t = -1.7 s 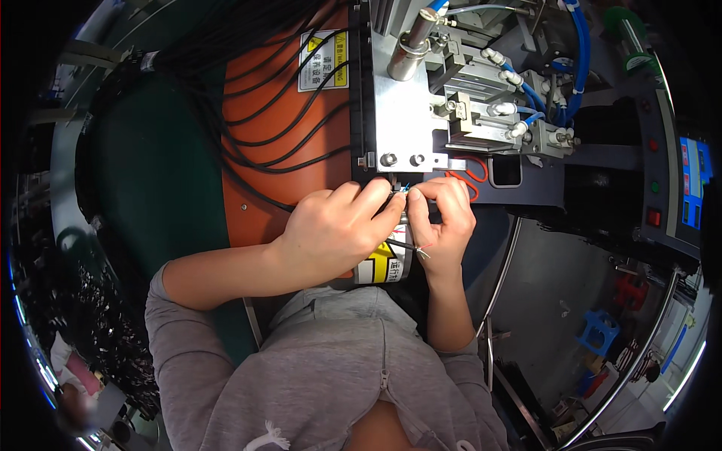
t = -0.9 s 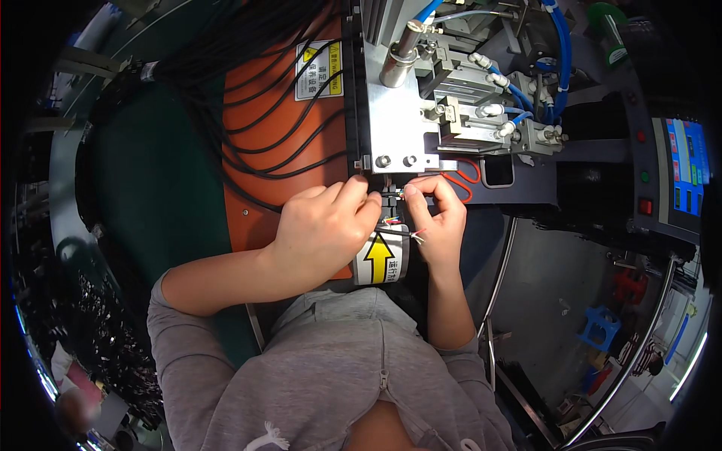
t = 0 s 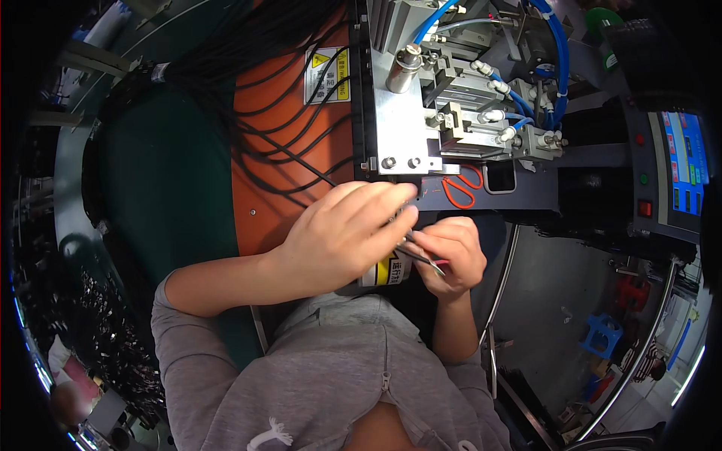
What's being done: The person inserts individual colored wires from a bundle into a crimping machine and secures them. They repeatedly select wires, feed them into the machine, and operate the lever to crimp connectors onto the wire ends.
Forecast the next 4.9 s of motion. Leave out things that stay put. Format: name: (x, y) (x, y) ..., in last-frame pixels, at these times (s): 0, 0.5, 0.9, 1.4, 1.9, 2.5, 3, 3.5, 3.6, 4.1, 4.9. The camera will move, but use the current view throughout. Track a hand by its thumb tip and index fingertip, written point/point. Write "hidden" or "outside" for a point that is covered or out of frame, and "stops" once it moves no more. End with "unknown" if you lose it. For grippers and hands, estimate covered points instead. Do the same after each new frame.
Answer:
black cable with colored wire ends: (316, 175) (312, 183) (292, 198) (289, 203) (280, 209) (289, 208) (285, 211) (289, 213) (289, 211) (282, 203) (311, 171)
black cable with colored wire ends: (413, 256) (407, 258) (403, 261) (400, 259) (405, 248) (407, 248) (405, 243) (405, 240) (404, 237) (403, 224) (399, 224)
left hand: (388, 236)/(414, 207) (389, 238)/(396, 218) (387, 234)/(388, 227) (386, 229)/(381, 225) (375, 224)/(384, 210) (375, 226)/(403, 204) (379, 216)/(400, 198) (372, 216)/(397, 199) (373, 215)/(396, 199) (378, 210)/(392, 197) (387, 230)/(392, 214)
right hand: (403, 243)/(417, 230) (416, 228)/(436, 216) (409, 217)/(424, 209) (407, 209)/(424, 211) (412, 220)/(425, 218) (417, 201)/(420, 198) (410, 196)/(414, 201) (409, 197)/(413, 200) (408, 195)/(412, 199) (403, 192)/(411, 189) (402, 229)/(411, 222)

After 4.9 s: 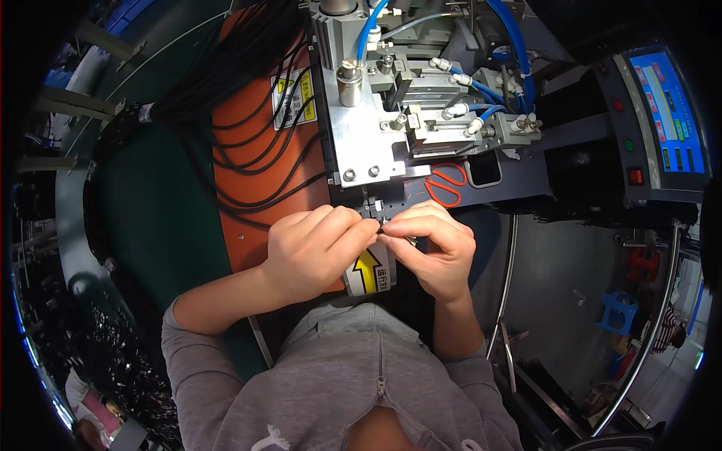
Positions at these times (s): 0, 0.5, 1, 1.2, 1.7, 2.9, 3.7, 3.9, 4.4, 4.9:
bundle of black cables: (197, 90) (197, 90) (197, 90) (197, 90) (197, 90) (197, 90) (178, 102) (188, 104) (195, 107) (129, 140)
black cable with colored wire ends: (379, 231) (378, 228) (378, 222) (377, 223) (373, 209) (261, 208) stops
left hand: (367, 239)/(369, 223) (369, 237)/(366, 227) (358, 238)/(368, 218) (362, 243)/(382, 221) (357, 229)/(377, 209) (316, 217)/(318, 197) (280, 24)/(247, 18) outside/(277, 13) (309, 21)/(298, 11) (171, 17)/(184, 15)
right hand: (382, 236)/(388, 228) (377, 226)/(390, 212) (393, 225)/(401, 221) (403, 216)/(406, 210) (393, 205)/(396, 208) outside/(629, 444) (327, 280)/(313, 274) (323, 275)/(309, 269) (336, 264)/(329, 254) (343, 268)/(331, 259)

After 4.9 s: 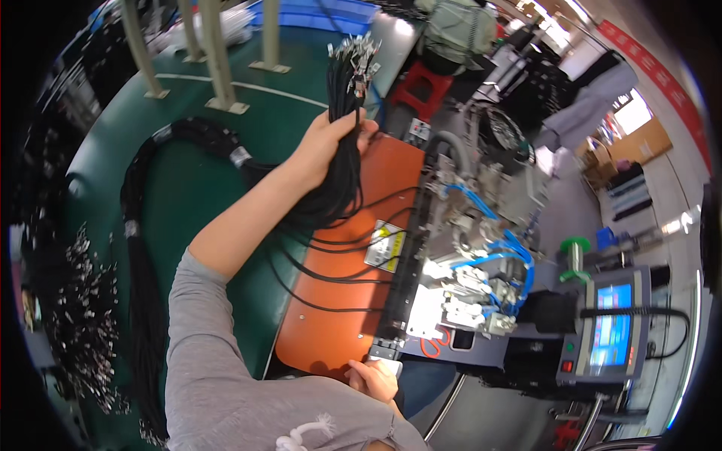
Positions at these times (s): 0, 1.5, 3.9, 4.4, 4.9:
bundle of black cables: (259, 171) (124, 186) stops
left hand: (360, 114)/(365, 119) (324, 105)/(304, 82) unknown
right hand: (351, 368)/(351, 360) (456, 376)/(451, 369) unknown

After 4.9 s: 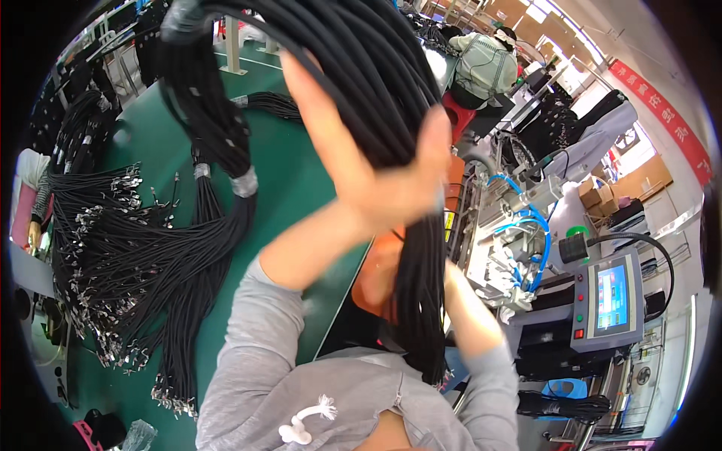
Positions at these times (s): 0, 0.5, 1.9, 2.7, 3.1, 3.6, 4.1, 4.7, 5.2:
bundle of black cables: (316, 34) (340, 122) (356, 144) (400, 183) (418, 194) (418, 193) (405, 194) (392, 191) (397, 190)
left hand: (445, 122)/(277, 59) (323, 68)/(283, 56) (354, 219)/(347, 212) (426, 305)/(446, 299) (436, 305)/(450, 294) (445, 305)/(453, 292) (434, 304)/(442, 298) stops
right hand: (424, 223)/(403, 206) (379, 214)/(363, 228) (388, 218)/(372, 215) (449, 327)/(451, 316) (447, 311)/(454, 307) (452, 299)/(465, 294) (447, 307)/(456, 307) (448, 307)/(450, 308) (442, 307)/(441, 309)

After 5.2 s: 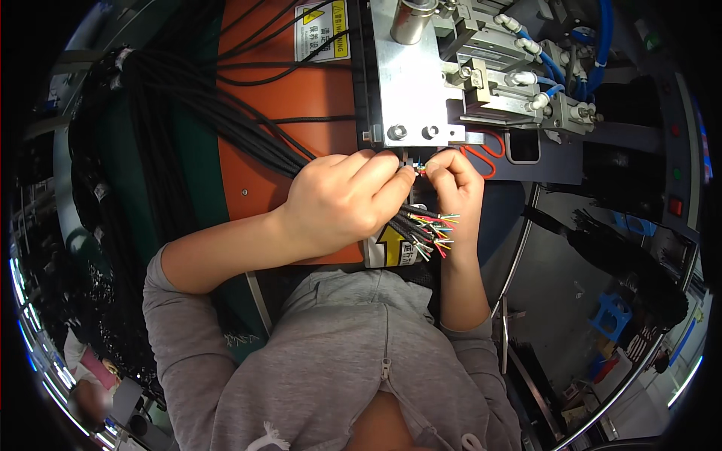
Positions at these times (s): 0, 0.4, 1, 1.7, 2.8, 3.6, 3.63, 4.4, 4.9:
black cable with colored wire ends: (406, 167) (402, 167) (308, 97) stops
black cable with colored wire ends: hidden hidden (422, 198) (416, 185) (405, 171) (406, 169) (407, 168) (333, 147) (333, 147)
left hand: (386, 186)/(409, 171) (372, 186)/(386, 172) (396, 203)/(404, 186) (396, 198)/(393, 189) (382, 187)/(411, 173) (377, 186)/(400, 169) (378, 187)/(400, 169) (397, 209)/(412, 178) (394, 204)/(412, 178)
right hand: (423, 169)/(424, 172) (423, 165)/(428, 167) (415, 203)/(428, 190) (424, 181)/(442, 181) (427, 168)/(431, 173) (426, 167)/(426, 173) (426, 165)/(427, 170) (413, 205)/(421, 192) (423, 192)/(457, 174)

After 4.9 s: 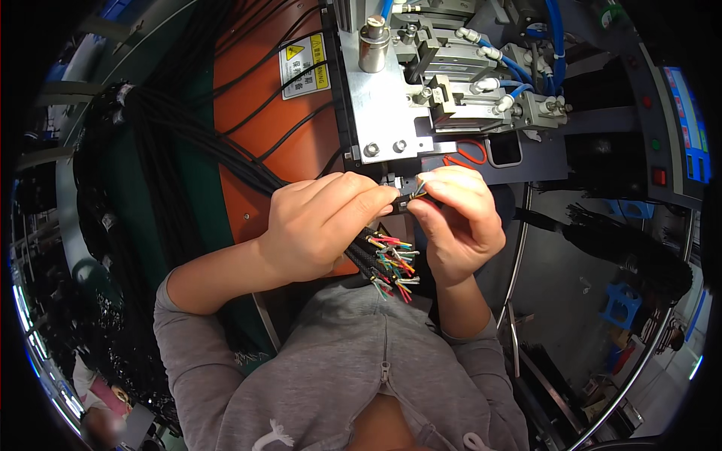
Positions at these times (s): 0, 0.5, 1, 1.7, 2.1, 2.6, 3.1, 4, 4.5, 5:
black cable with colored wire ends: (402, 201) (389, 190) (391, 185) (390, 182) (389, 176) (321, 162) stops
left hand: (381, 215)/(392, 189) (370, 207)/(375, 190) (374, 209)/(400, 188) (372, 200)/(386, 182) (371, 202)/(385, 184) (357, 206)/(364, 184) (367, 213)/(396, 189) (371, 206)/(378, 199) (371, 210)/(398, 192) (373, 203)/(397, 185)
right hand: (403, 200)/(430, 180) (398, 191)/(413, 185) (413, 185)/(417, 180) (406, 182)/(410, 186) (401, 181)/(406, 173) (410, 198)/(407, 183) (401, 204)/(411, 192) (400, 195)/(416, 192) (412, 192)/(418, 188) (411, 182)/(415, 183)

